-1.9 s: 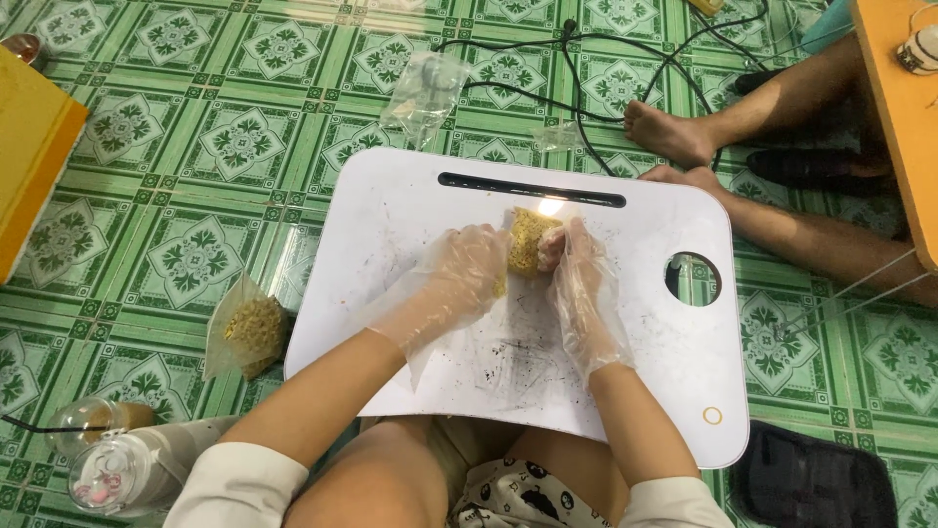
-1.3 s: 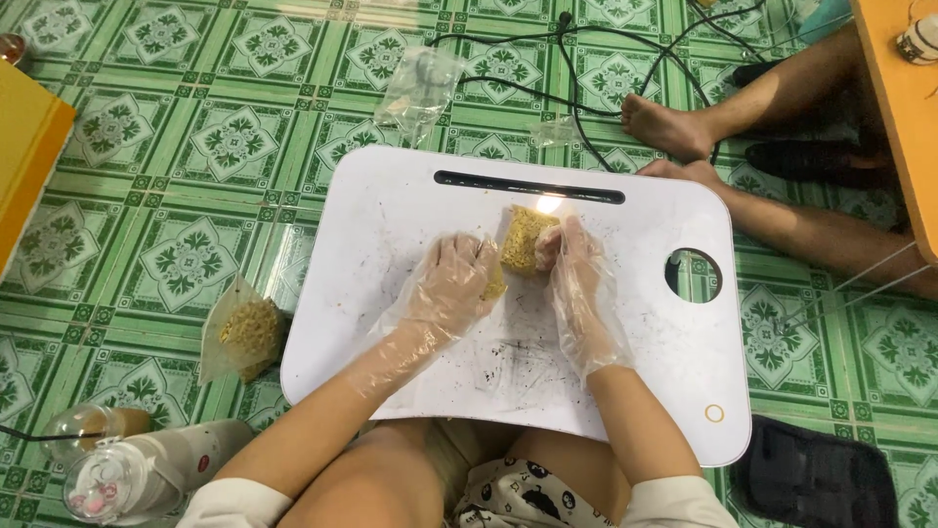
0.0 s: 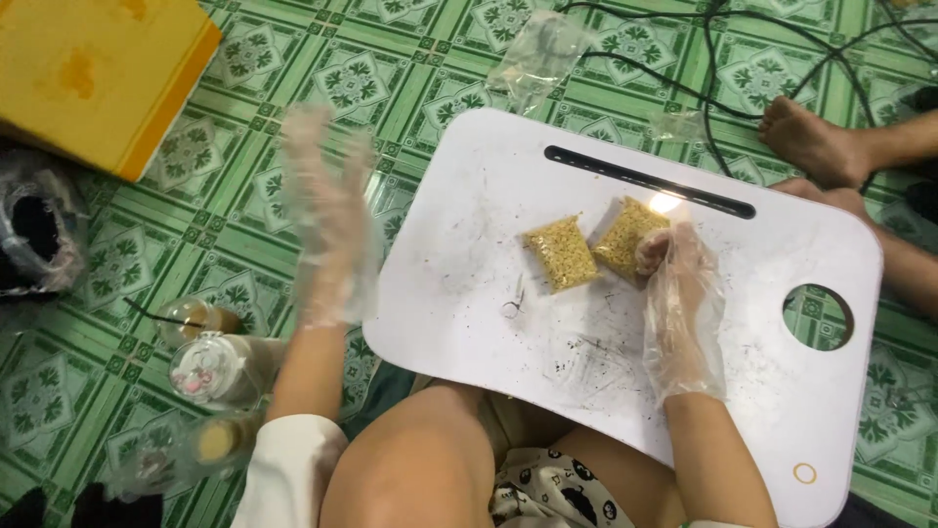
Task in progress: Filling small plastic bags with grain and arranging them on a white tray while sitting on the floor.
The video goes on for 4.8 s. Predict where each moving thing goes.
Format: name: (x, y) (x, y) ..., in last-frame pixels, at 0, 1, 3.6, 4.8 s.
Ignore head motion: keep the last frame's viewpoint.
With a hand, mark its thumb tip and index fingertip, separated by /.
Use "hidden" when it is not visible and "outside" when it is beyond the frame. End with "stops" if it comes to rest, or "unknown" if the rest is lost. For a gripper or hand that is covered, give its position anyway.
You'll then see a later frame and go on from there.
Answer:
small clear bag of grain: (632, 239) (613, 233) (592, 251) (591, 252)
left hand: (364, 139)/(314, 106) (571, 295)/(571, 224) (572, 295)/(581, 234) (571, 288)/(580, 239)
right hand: (684, 214)/(653, 241) (575, 261)/(615, 196) (622, 219)/(617, 191) (613, 235)/(618, 200)

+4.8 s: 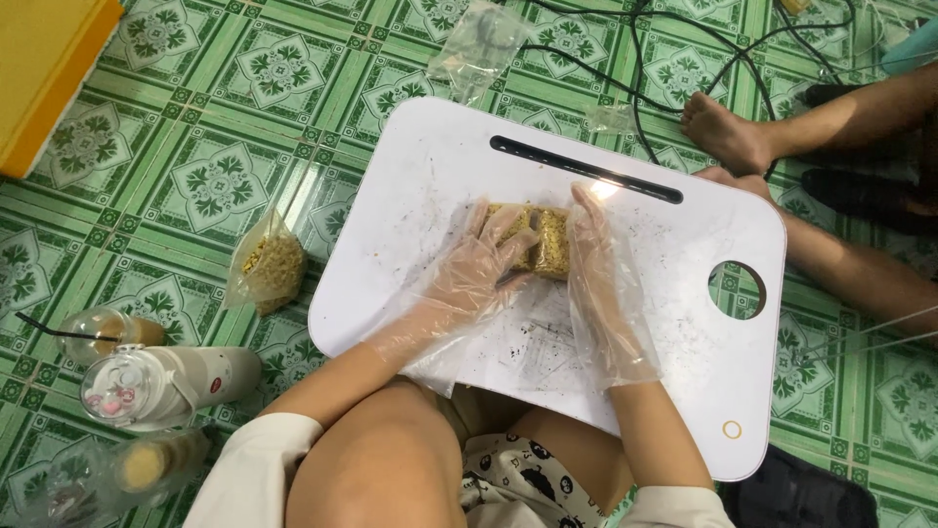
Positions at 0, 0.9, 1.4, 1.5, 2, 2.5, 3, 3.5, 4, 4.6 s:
left hand: (529, 279)/(536, 232) (532, 286)/(536, 232) (525, 282)/(535, 236) (524, 281)/(535, 234) (523, 282)/(532, 236) (545, 281)/(543, 225) (548, 237)/(529, 232) (544, 233)/(534, 223) (542, 233)/(530, 215) (541, 231)/(525, 216)
right hand: (572, 225)/(574, 192) (585, 226)/(575, 255) (546, 246)/(549, 236) (546, 246)/(550, 238) (547, 242)/(549, 239) (543, 221)/(553, 200) (531, 232)/(536, 210) (532, 234)/(540, 208) (528, 235)/(545, 205) (536, 237)/(540, 208)

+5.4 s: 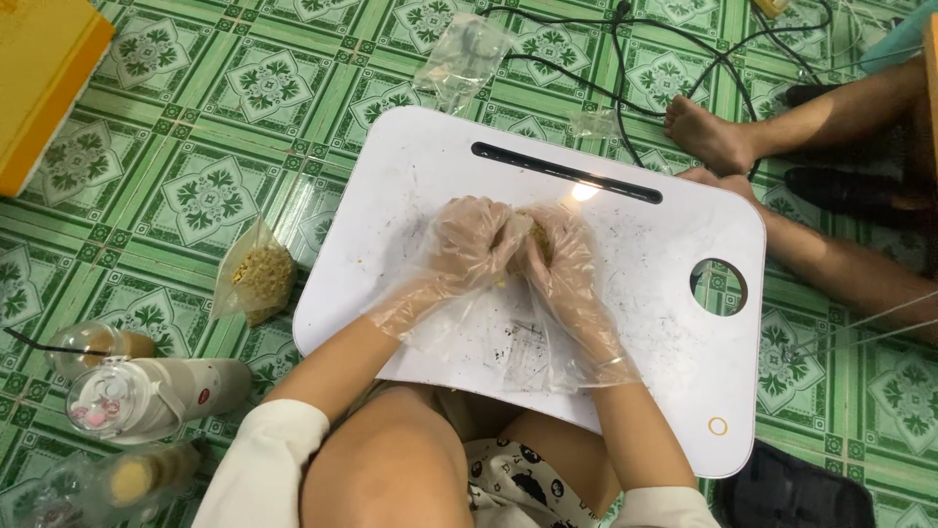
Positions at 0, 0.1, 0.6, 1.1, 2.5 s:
left hand: (515, 229)/(496, 237) (515, 229)/(496, 243) (519, 211)/(498, 232) (508, 232)/(509, 207) (519, 257)/(523, 233)
right hand: (502, 230)/(511, 204) (506, 233)/(502, 210) (499, 243)/(512, 208) (487, 263)/(509, 205) (478, 271)/(487, 238)

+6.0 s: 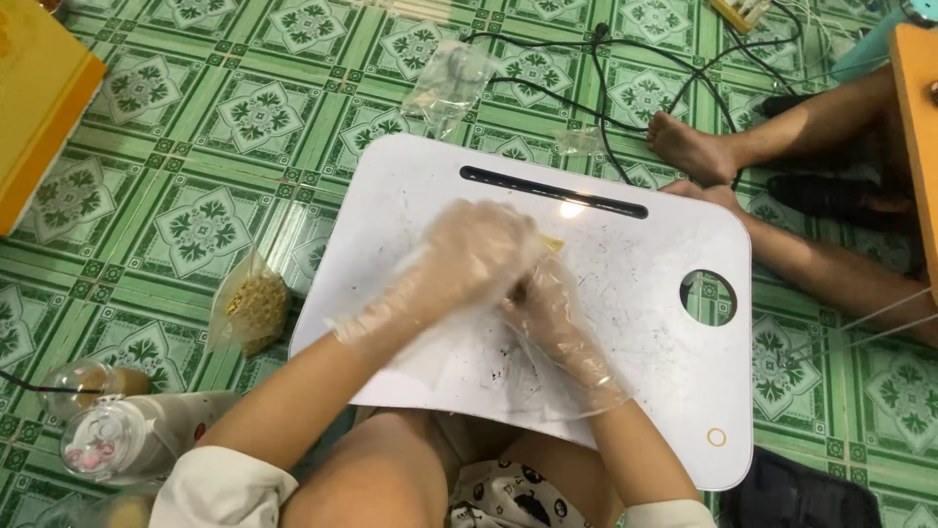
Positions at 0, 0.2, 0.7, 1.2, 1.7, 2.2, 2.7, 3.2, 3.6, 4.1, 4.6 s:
small clear bag of grain: hidden (498, 266) (478, 261) (474, 254) (477, 253) (474, 254) (477, 260) (494, 269) stops
small clear bag of grain: (539, 257) (533, 256) (518, 249) (516, 245) stops
left hand: (528, 249)/(520, 259) (499, 234)/(487, 233) (487, 252)/(471, 233) (497, 266)/(475, 218) (484, 255)/(469, 208) (485, 264)/(461, 215) (485, 268)/(471, 230) (509, 295)/(489, 252) (510, 298)/(489, 251) (505, 305)/(499, 260) (499, 306)/(494, 260)
right hand: (476, 286)/(496, 248) (479, 288)/(494, 248) (482, 271)/(484, 242) (488, 258)/(488, 234) (493, 256)/(495, 229) (488, 261)/(505, 217) (491, 264)/(497, 236) (508, 251)/(511, 230) (489, 270)/(499, 235) (500, 270)/(503, 240) (501, 266)/(499, 251)

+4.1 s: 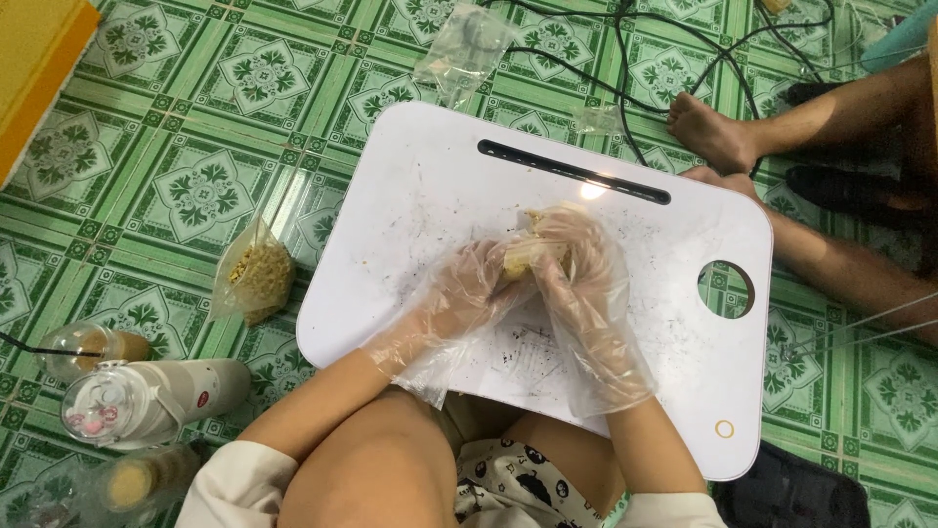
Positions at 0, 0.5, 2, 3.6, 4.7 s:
small clear bag of grain: (523, 258) (518, 260) (520, 289) hidden (464, 217)
small clear bag of grain: (544, 230) (544, 232) (570, 248) (561, 256) (535, 260)
left hand: (523, 292)/(520, 246) (518, 294)/(517, 245) (535, 258)/(514, 277) (534, 270)/(507, 279) (501, 238)/(482, 201)
right hand: (531, 259)/(537, 227) (530, 254)/(531, 238) (530, 271)/(533, 243) (525, 281)/(523, 271) (501, 276)/(508, 253)

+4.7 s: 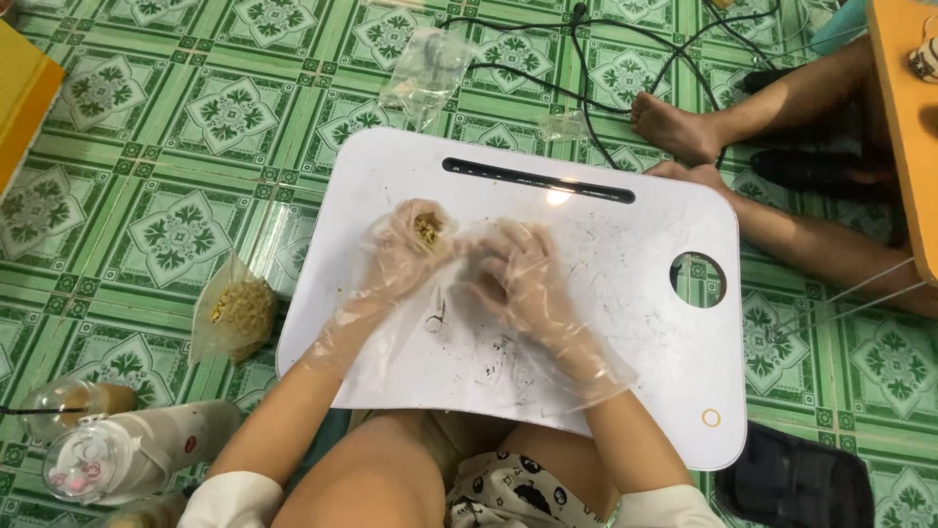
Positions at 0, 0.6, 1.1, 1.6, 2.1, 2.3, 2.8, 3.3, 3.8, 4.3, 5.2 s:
small clear bag of grain: (427, 230) (457, 277) (457, 275) (462, 280) (485, 274) (482, 276) (484, 281) (517, 271) (532, 280) (527, 274) (546, 276)
small clear bag of grain: (498, 264) (577, 251) (581, 247) (610, 263) (616, 265) (617, 271) (611, 268) (608, 272) (611, 271) (602, 270) (608, 263)
left hand: (464, 246)/(443, 212) (493, 303)/(458, 264) (461, 312)/(446, 251) (435, 303)/(430, 256) (444, 262)/(445, 261) (440, 265)/(435, 260) (477, 290)/(458, 258) (487, 240)/(500, 217) (533, 306)/(559, 233) (534, 312)/(544, 251) (523, 288)/(563, 232)
right hand: (466, 283)/(472, 260) (560, 248)/(570, 246) (562, 245)/(573, 242) (639, 239)/(633, 242) (637, 242)/(631, 245) (633, 247)/(629, 249) (632, 239)/(615, 246) (640, 236)/(612, 242) (660, 237)/(626, 246) (624, 236)/(614, 246) (522, 312)/(535, 263)

